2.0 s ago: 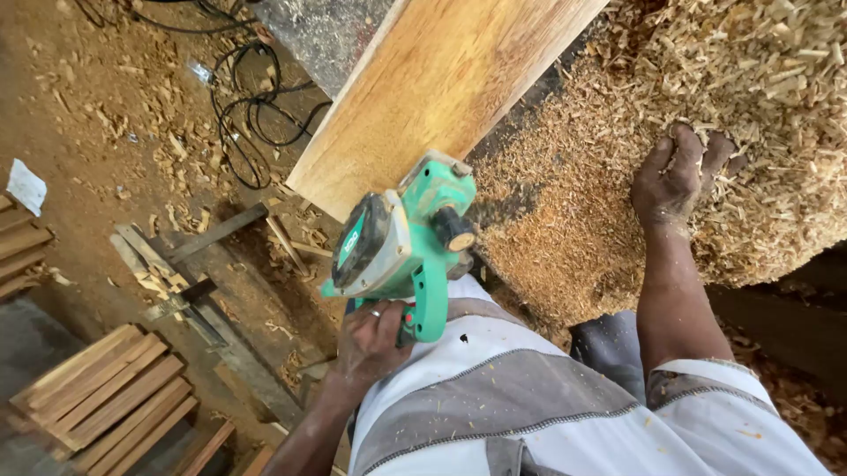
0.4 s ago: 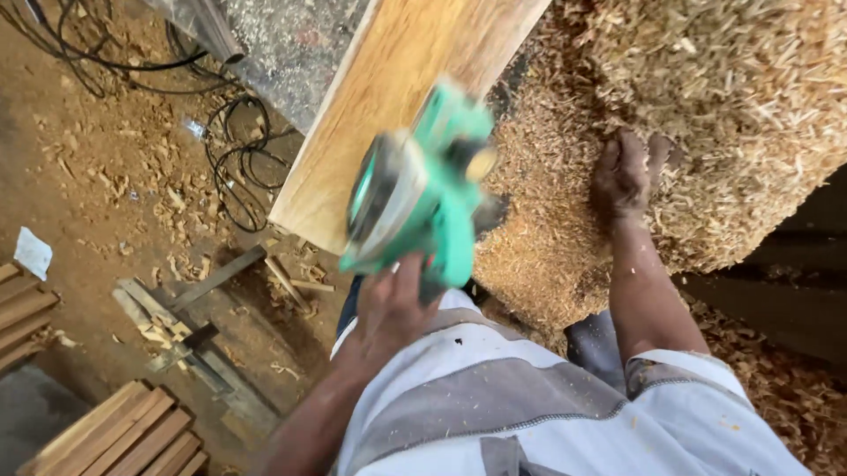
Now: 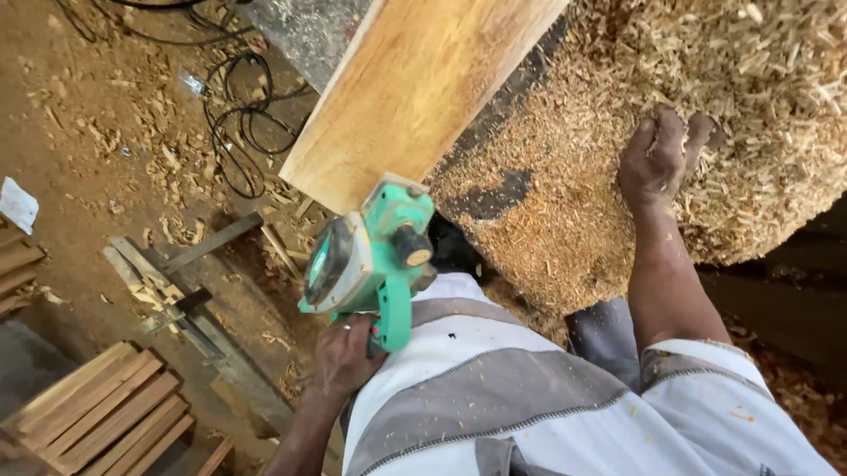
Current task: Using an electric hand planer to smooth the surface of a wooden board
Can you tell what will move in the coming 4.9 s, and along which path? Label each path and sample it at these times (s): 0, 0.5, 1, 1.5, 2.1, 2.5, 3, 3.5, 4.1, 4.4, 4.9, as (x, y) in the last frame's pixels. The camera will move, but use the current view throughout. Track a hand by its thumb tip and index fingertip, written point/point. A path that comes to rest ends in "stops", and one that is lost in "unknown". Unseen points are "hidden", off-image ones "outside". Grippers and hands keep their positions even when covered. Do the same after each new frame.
green electric hand planer: (373, 262) (447, 169) (582, 20) outside (274, 199) (255, 166) outside outside (258, 193) (269, 182) outside
left hand: (389, 337)/(376, 319) (457, 257)/(451, 232) (606, 110)/(603, 76) (681, 33)/outside (239, 256)/(226, 235) (208, 209)/(201, 200) outside outside (225, 245)/(200, 223) (236, 238)/(209, 214) (323, 43)/(299, 15)
right hand: (654, 123)/(651, 111) (640, 126)/(644, 118) (636, 125)/(643, 115) (632, 129)/(632, 122) (636, 121)/(651, 109) (467, 148)/(516, 89) (439, 165)/(484, 84) (448, 161)/(490, 94) stops

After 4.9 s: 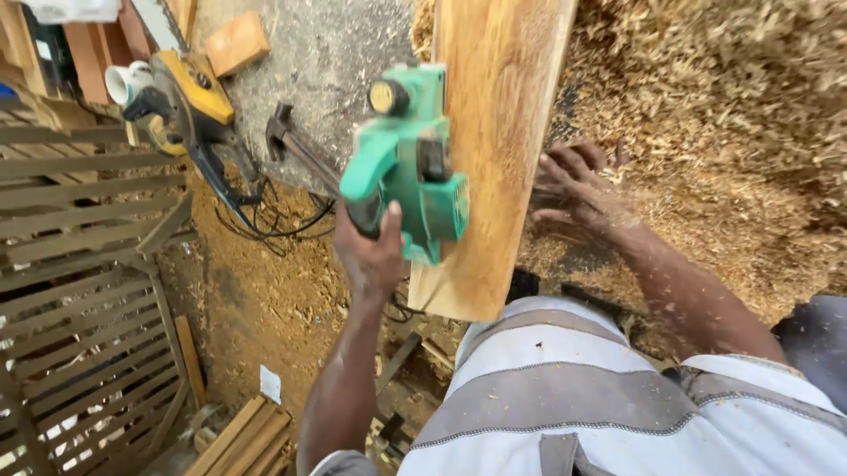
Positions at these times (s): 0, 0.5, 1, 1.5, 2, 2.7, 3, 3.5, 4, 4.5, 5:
green electric hand planer: (406, 165) outside (393, 276) (401, 279) (419, 75) (408, 171) (401, 312) (410, 193) (444, 32) (407, 182) (400, 306)
left hand: (398, 204)/(379, 195) outside (381, 326)/(357, 311) (397, 332)/(375, 323) (405, 105)/(388, 107) (398, 216)/(377, 196) (393, 363)/(372, 356) (402, 237)/(385, 233) outside (397, 233)/(377, 220) (400, 360)/(377, 357)

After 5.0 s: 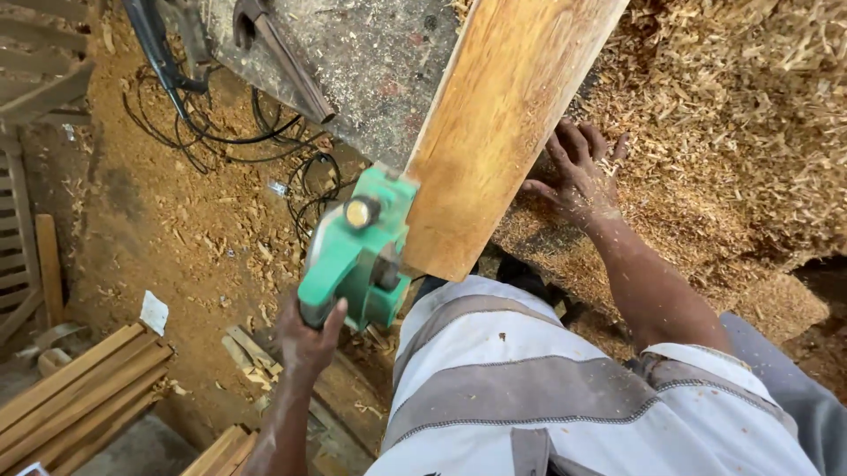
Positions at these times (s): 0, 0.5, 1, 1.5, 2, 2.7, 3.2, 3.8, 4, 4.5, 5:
green electric hand planer: (361, 249) (441, 30) outside (384, 204) (368, 230) outside outside (352, 279) (363, 258) (432, 94) outside
left hand: (351, 304)/(324, 297) (419, 49)/(405, 40) outside (372, 252)/(347, 240) (355, 280)/(329, 271) outside outside (334, 333)/(313, 328) (352, 310)/(329, 300) (407, 127)/(393, 125) outside

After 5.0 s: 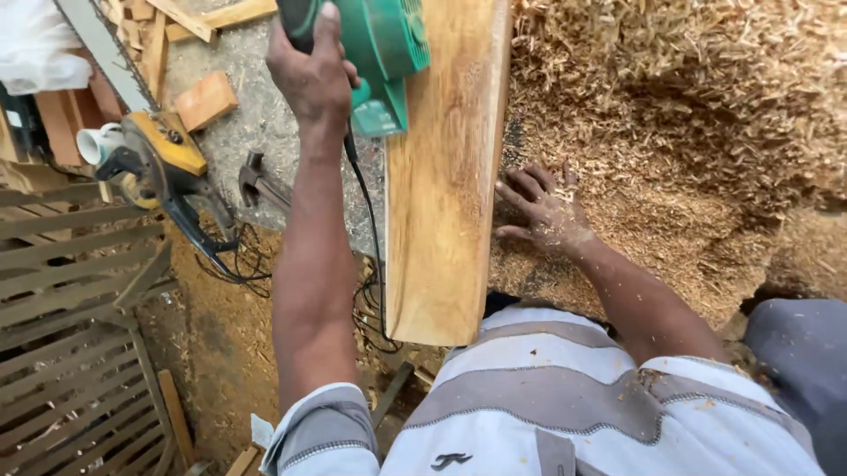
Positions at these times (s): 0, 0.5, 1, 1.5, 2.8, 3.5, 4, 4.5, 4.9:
green electric hand planer: (373, 40) (360, 216) (375, 340) (369, 192) (375, 345) (371, 84) (346, 251) (328, 373) (332, 376)
left hand: (328, 9)/(322, 22) (347, 243)/(341, 243) (376, 395)/(357, 394) (355, 226)/(347, 230) (370, 395)/(358, 398) (341, 65)/(332, 70) unknown
right hand: (498, 233)/(498, 182) (500, 236)/(495, 186) (500, 231)/(492, 184) (498, 228)/(493, 181) (502, 231)/(499, 181) (483, 319)/(491, 252) (470, 315)/(485, 266) (458, 326)/(475, 298) (488, 303)/(486, 280)

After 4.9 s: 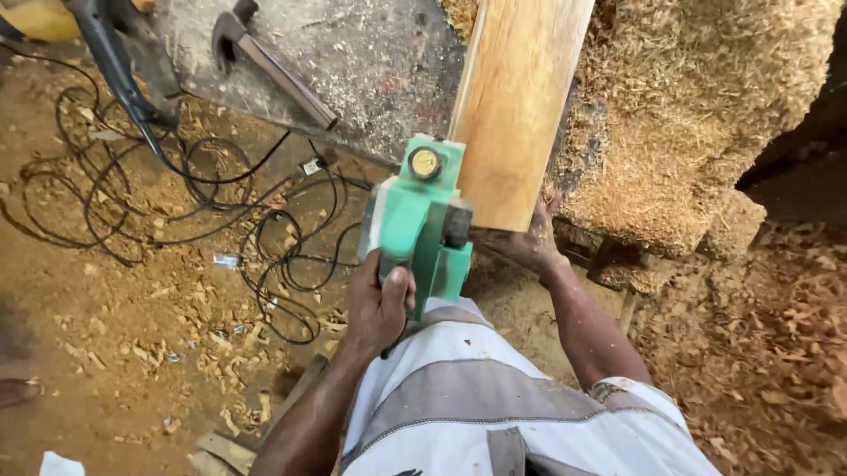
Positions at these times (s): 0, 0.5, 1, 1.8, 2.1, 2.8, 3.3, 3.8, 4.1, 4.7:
green electric hand planer: (418, 225) (486, 43) (467, 106) (467, 110) (504, 23) (427, 255) (480, 96) outside outside (417, 251)
left hand: (399, 266)/(410, 286) (502, 63)/(478, 57) (465, 132)/(449, 114) (471, 138)/(457, 126) outside/(477, 15) (428, 311)/(411, 298) (475, 121)/(466, 111) outside outside (411, 307)/(400, 294)
right hand: (504, 226)/(508, 200) (495, 237)/(507, 198) (492, 231)/(502, 206) (500, 228)/(510, 193) (509, 235)/(508, 207) (510, 232)/(525, 185) (501, 225)/(497, 209) (501, 231)/(525, 187) (501, 230)/(521, 187) (503, 233)/(519, 181)

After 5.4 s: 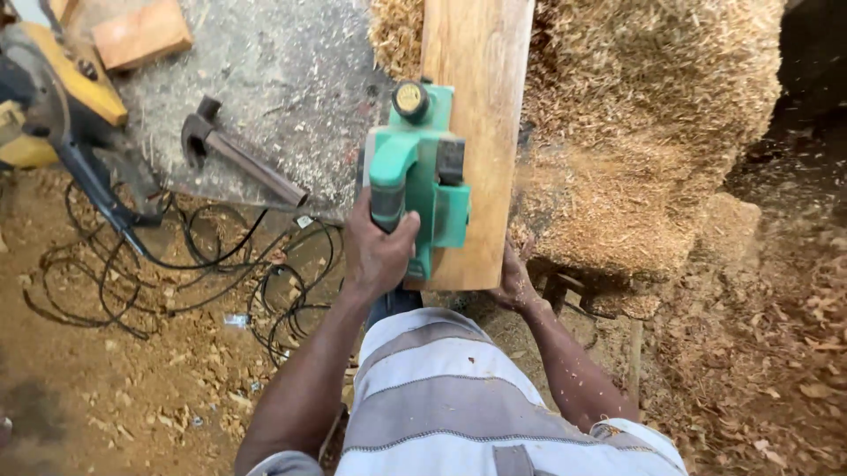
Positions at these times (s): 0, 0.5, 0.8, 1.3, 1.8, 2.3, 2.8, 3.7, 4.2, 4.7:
green electric hand planer: (416, 178) outside outside (398, 303) (410, 230) (433, 18) outside (396, 291) (421, 104) outside
left hand: (414, 216)/(401, 207) outside outside (395, 358)/(388, 356) (406, 271)/(399, 274) (432, 14)/(423, 20) outside (371, 329)/(398, 339) (400, 94)/(414, 137) outside
right hand: (503, 236)/(490, 226) (477, 277)/(493, 231) (479, 280)/(488, 236) (468, 296)/(491, 228) (485, 256)/(486, 231) (478, 279)/(492, 234) (477, 277)/(493, 234) (487, 259)/(475, 238) (497, 247)/(491, 234) (478, 282)/(487, 243)

